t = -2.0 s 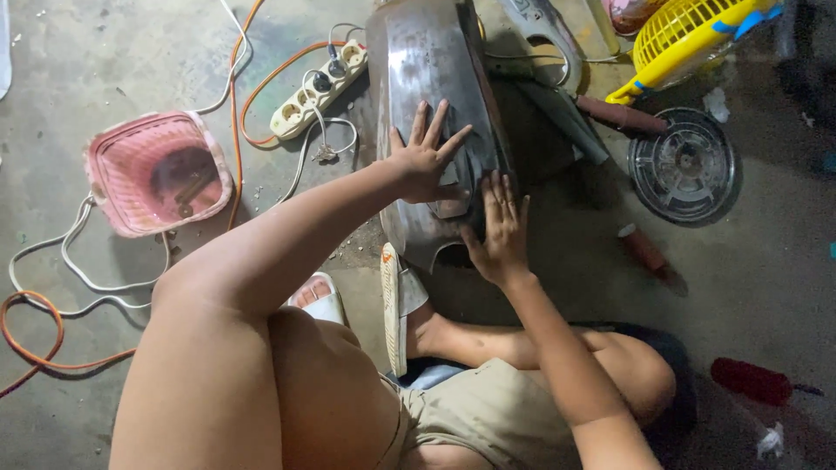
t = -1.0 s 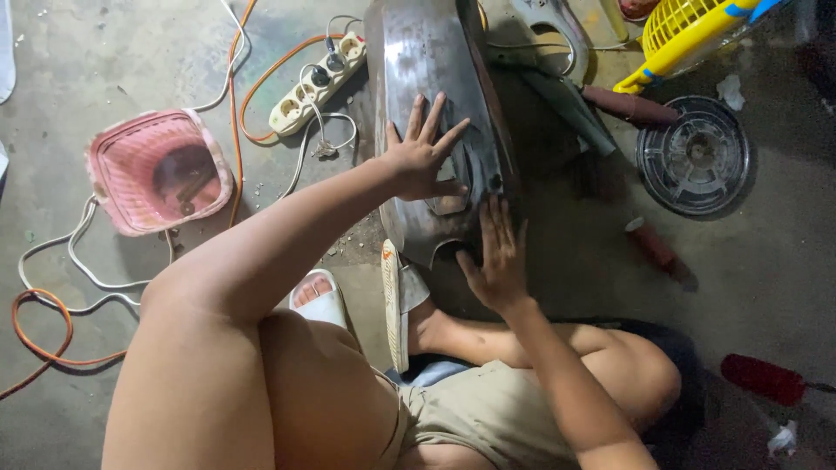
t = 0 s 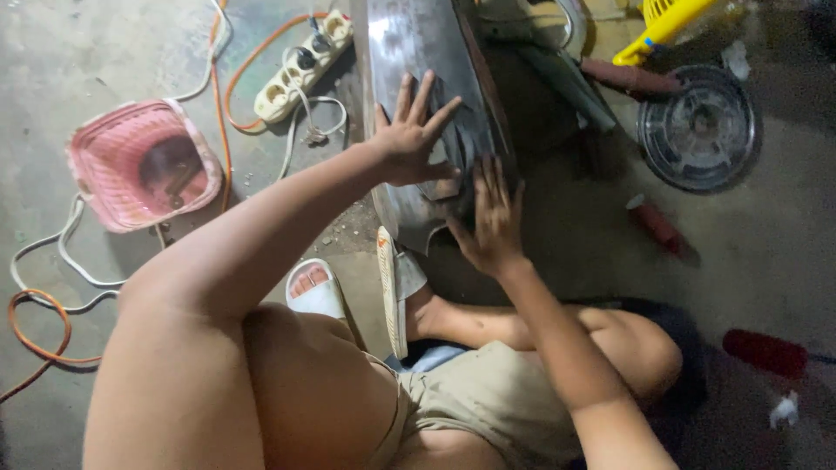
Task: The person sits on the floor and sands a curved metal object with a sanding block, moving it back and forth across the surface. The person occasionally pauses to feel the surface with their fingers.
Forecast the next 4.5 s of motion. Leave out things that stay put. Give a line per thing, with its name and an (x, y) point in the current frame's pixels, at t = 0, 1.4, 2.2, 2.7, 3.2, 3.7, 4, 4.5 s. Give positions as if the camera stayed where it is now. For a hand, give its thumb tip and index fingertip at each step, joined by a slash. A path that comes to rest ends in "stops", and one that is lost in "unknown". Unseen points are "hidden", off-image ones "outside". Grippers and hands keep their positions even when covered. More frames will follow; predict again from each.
left hand: (453, 174)/(456, 101) (455, 173)/(463, 98) (452, 169)/(448, 97) (450, 159)/(456, 85) (443, 167)/(452, 93) (442, 189)/(441, 103) (439, 192)/(438, 104) (446, 193)/(440, 109)
right hand: (444, 217)/(476, 164) (473, 197)/(498, 156) (459, 235)/(480, 186) (446, 216)/(481, 165) (463, 200)/(490, 146) (450, 232)/(482, 176) (458, 198)/(488, 148) (448, 241)/(482, 185)

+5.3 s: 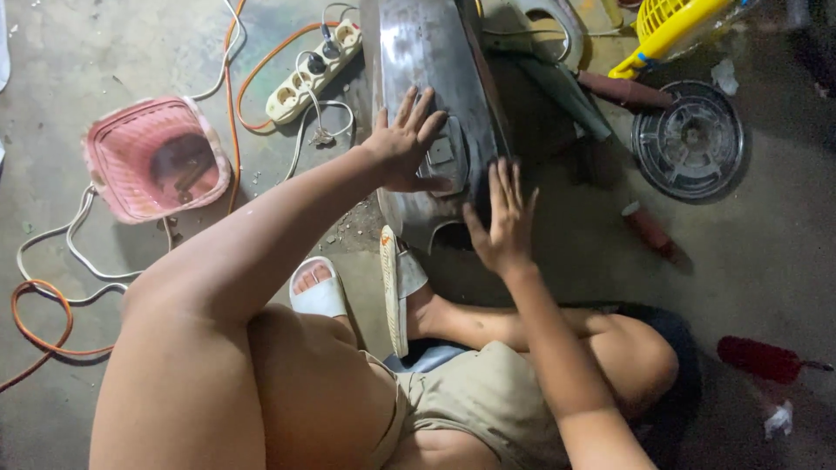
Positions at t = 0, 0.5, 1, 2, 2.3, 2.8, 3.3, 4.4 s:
reddish-brown sanding block: hidden (508, 170) (506, 182) (509, 179) (508, 183) (515, 177) (507, 186) (522, 189)
left hand: (448, 189)/(441, 113) (444, 185)/(440, 106) (444, 189)/(449, 108) (445, 189)/(452, 106) (446, 190)/(453, 106) (444, 192)/(457, 108) (446, 191)/(457, 107) (452, 190)/(468, 102)
right hand: (460, 206)/(488, 165) (467, 203)/(495, 161) (472, 213)/(491, 175) (480, 209)/(492, 177) (496, 196)/(503, 169) (504, 196)/(509, 169) (508, 186)/(513, 166) (506, 180)/(519, 184)

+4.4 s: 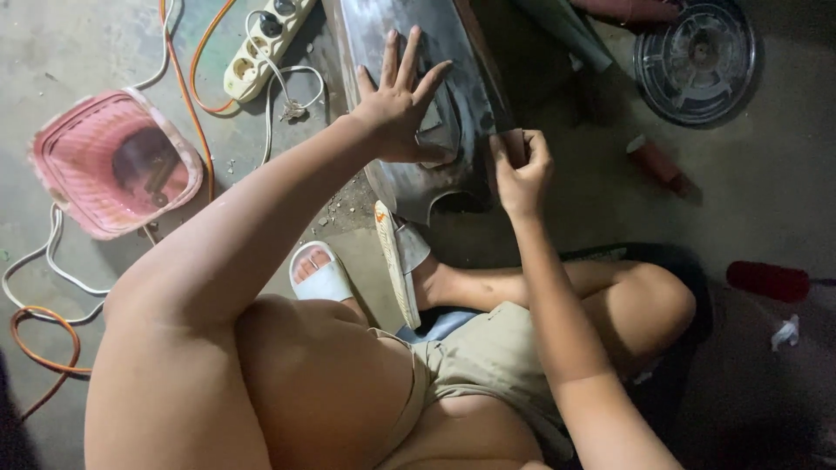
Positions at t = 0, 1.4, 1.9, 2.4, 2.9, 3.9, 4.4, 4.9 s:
reddish-brown sanding block: (512, 149) (505, 147) (504, 145) (504, 132) (504, 142) (502, 130) (507, 153) (510, 136)
right hand: (494, 142)/(508, 144) (488, 141)/(500, 151) (486, 137)/(497, 146) (483, 123)/(496, 131) (487, 137)/(497, 143) (482, 123)/(494, 131) (486, 145)/(498, 156) (494, 131)/(503, 143)

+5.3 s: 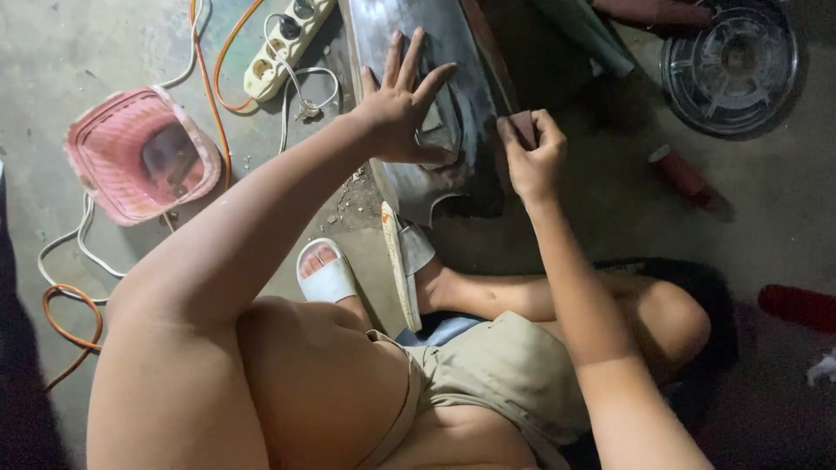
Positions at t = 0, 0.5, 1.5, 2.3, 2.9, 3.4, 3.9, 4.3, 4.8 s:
reddish-brown sanding block: (521, 132) (513, 144) (510, 140) (507, 127) (515, 150) (512, 135) (512, 132) (513, 129) (517, 141)
right hand: (504, 124)/(512, 131) (498, 139)/(505, 147) (498, 130)/(514, 151) (490, 116)/(504, 129) (497, 144)/(509, 158) (495, 127)/(505, 139) (494, 120)/(509, 139) (495, 117)/(507, 134) (500, 134)/(511, 148)

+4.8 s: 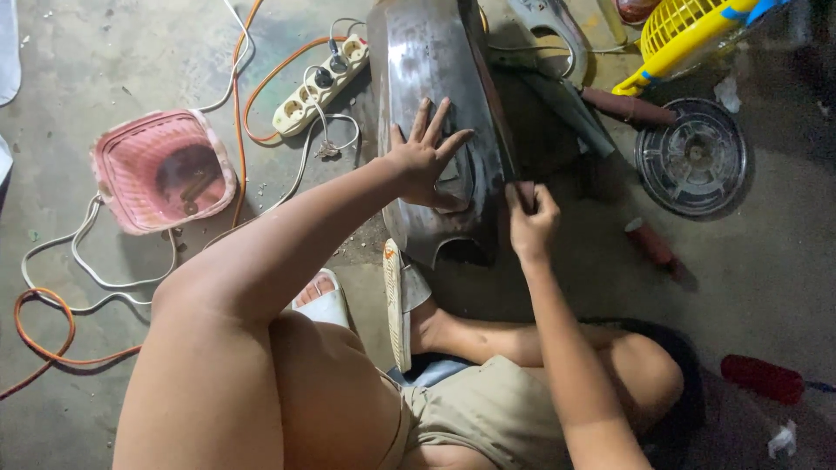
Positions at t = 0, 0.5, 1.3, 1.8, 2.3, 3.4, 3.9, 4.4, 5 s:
right hand: (509, 190)/(518, 203) (506, 202)/(514, 215) (503, 196)/(514, 213) (502, 176)/(512, 192) (501, 189)/(510, 203) (496, 178)/(509, 197) (499, 196)/(510, 216) (498, 184)/(512, 197) (498, 195)/(510, 213)

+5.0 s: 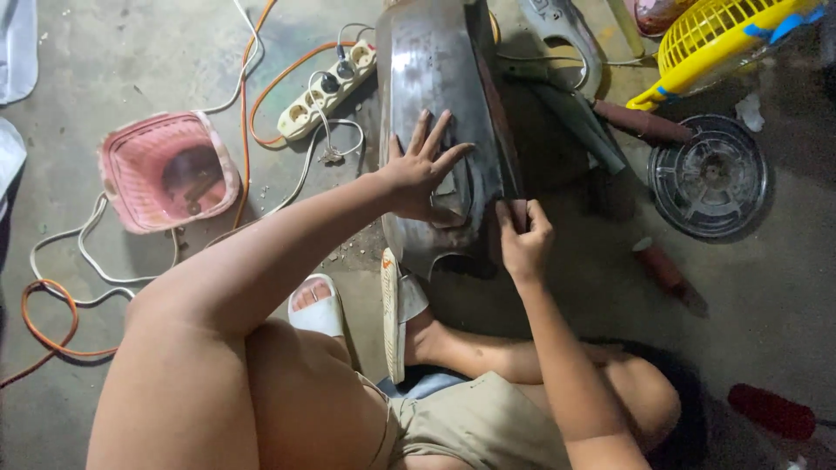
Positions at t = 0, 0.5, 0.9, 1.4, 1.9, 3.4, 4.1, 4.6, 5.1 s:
reddish-brown sanding block: (515, 217) (514, 197) (516, 195) (516, 195) (517, 205) (515, 202) (514, 195) (515, 188) (522, 214)
right hand: (499, 206)/(511, 224) (498, 186)/(510, 202) (498, 185)/(510, 203) (497, 184)/(508, 202) (497, 195)/(509, 211) (499, 192)/(509, 208) (495, 184)/(509, 198) (496, 175)/(510, 190) (511, 203)/(523, 224)

